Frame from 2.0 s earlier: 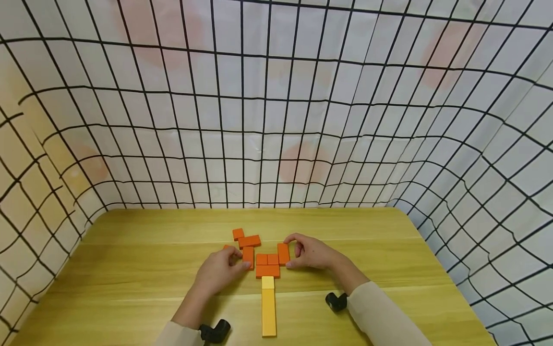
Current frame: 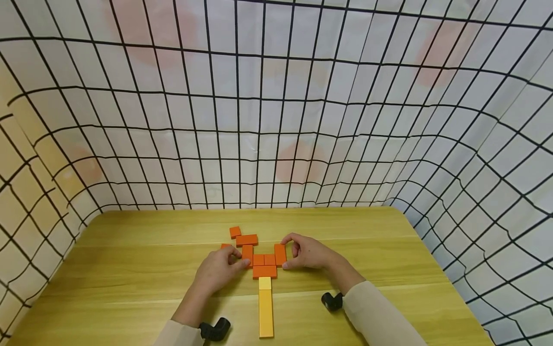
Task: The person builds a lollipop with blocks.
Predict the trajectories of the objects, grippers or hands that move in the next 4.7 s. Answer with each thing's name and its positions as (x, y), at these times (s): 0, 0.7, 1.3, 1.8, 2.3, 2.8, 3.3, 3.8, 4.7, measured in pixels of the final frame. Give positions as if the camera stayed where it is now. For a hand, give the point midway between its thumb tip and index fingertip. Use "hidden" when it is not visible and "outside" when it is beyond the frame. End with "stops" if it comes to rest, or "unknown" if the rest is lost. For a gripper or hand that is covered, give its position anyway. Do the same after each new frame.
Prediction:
small orange square block: (225, 247) (225, 250) (233, 247) (262, 247) (268, 247) stops
left hand: (250, 259) (230, 247) (236, 249) (263, 247) (271, 247) (272, 247) (271, 246) (254, 236) (241, 239)

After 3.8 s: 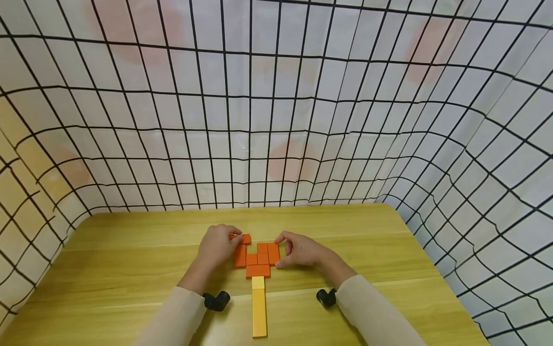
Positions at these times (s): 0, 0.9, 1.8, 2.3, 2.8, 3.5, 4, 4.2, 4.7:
orange rectangular block: (242, 238) (232, 240) (225, 252) (225, 254) (225, 254) (225, 254) hidden hidden hidden
small orange square block: (228, 231) (228, 231) (228, 231) (228, 231) (228, 230) (242, 233) (251, 240) (250, 238) (251, 242)
left hand: (247, 236) (233, 239) (226, 246) (230, 229) (230, 230) (244, 234) (253, 241) stops

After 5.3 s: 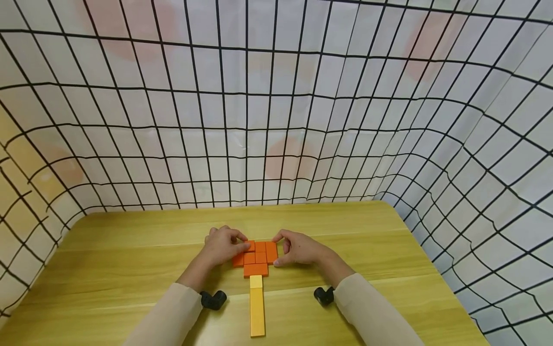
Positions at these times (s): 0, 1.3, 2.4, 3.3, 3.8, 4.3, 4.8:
orange rectangular block: hidden (224, 248) (220, 249) (232, 236) (248, 234) (254, 236) (255, 237)
left hand: (253, 243) (244, 239) (219, 258) (230, 242) (245, 234) (250, 234) (252, 235)

